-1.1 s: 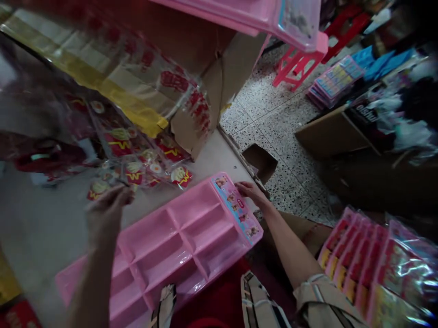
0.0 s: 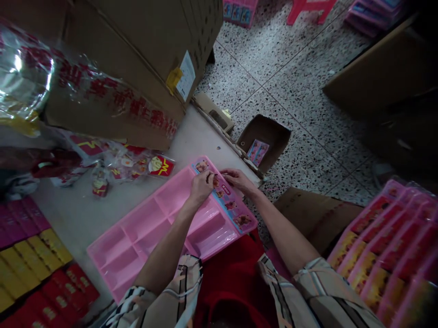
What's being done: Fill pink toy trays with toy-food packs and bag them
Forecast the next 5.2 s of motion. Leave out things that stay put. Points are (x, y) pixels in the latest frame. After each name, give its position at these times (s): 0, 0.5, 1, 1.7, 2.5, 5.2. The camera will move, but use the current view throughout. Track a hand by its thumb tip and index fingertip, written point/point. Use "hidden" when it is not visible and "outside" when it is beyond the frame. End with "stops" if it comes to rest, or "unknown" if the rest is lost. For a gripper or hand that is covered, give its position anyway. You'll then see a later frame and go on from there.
pink nine-compartment tray: (169, 232) (171, 231) (167, 230) (164, 223) (164, 221) (128, 262)
small thin pointed tool: (210, 176) (212, 177) (210, 181) (223, 202) (223, 197) hidden
left hand: (212, 175)/(215, 179) (214, 175)/(216, 180) (213, 180)/(213, 187) (232, 202)/(224, 201) (236, 204)/(232, 197) outside
right hand: (221, 176)/(217, 175) (221, 176)/(217, 174) (220, 171)/(221, 175) (241, 200)/(239, 200) (237, 208)/(235, 207) unknown

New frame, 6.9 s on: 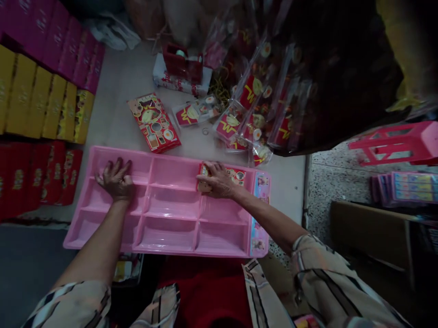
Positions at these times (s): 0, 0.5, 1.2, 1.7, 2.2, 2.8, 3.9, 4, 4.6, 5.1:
red toy-food box: (221, 179) (233, 182) stops
red toy-food box: (154, 121) (154, 121) (172, 190) (228, 203) (232, 206) stops
red toy-food box: (155, 128) (155, 128) (155, 128) (155, 128) (155, 128) (146, 200) (235, 232) (234, 232) (217, 236) (217, 236)
yellow toy-food box: hidden hidden hidden hidden hidden hidden hidden hidden outside (75, 92)
yellow toy-food box: hidden hidden hidden hidden hidden hidden hidden hidden outside (85, 108)
left hand: (127, 175)/(128, 164) (127, 177)/(130, 164) (127, 178)/(130, 164) (127, 176)/(129, 164) (127, 178)/(130, 164) (131, 176)/(132, 164) (129, 176)/(130, 160) (129, 176)/(130, 161) (103, 193)/(98, 180) (107, 173)/(115, 164)
right hand: (204, 193)/(197, 179) (199, 178)/(200, 162) (145, 198)/(137, 174) (203, 224)/(199, 210) (184, 195)/(184, 174) (136, 208)/(116, 178) (199, 230)/(196, 219) (199, 229)/(195, 217) unknown

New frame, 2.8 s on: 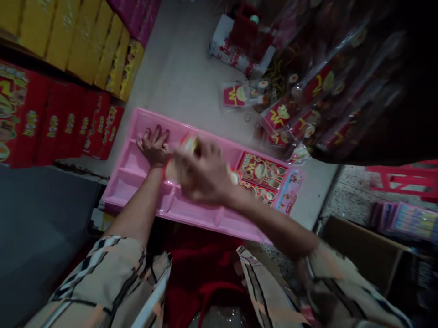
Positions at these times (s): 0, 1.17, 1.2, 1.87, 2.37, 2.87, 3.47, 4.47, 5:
red toy-food box: (200, 171) (256, 220) (255, 220) (240, 219) stops
yellow toy-food box: outside outside outside outside outside (191, 72) (196, 136) (215, 147) (213, 144)
yellow toy-food box: hidden hidden hidden (39, 17) (145, 36) (197, 82) stops
yellow toy-food box: hidden hidden hidden (53, 45) (150, 59) (194, 86) stops
left hand: (166, 145)/(169, 132) (164, 144)/(167, 128) (164, 144)/(167, 129) (142, 155)/(140, 140) (148, 136)/(156, 128) (156, 138)/(161, 126) (157, 137)/(160, 121) stops
right hand: (184, 177)/(176, 142) (222, 210)/(220, 200) (221, 210)/(219, 198) unknown

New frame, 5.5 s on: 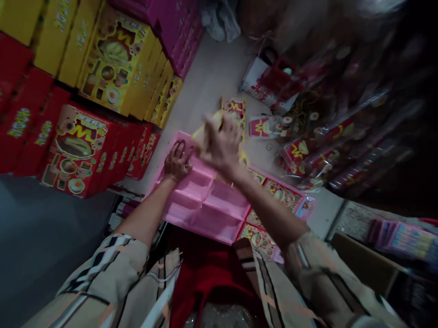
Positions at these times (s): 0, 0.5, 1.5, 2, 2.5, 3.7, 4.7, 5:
yellow toy-food box: (218, 141) (230, 198) stops
yellow toy-food box: (234, 117) (234, 117) (225, 114) (207, 226) (223, 225) stops
magenta toy-food box: hidden hidden hidden hidden hidden hidden (265, 174) (183, 151)
left hand: (189, 161)/(192, 148) (189, 161)/(192, 148) (190, 162)/(193, 148) (191, 161)/(194, 148) (190, 162)/(193, 148) (187, 162)/(191, 148) (188, 162)/(190, 150) (171, 168)/(168, 159)
right hand: (195, 147)/(205, 118) (206, 206)/(207, 191) (215, 113)/(230, 95) (189, 240)/(183, 221) (199, 218)/(200, 211) unknown

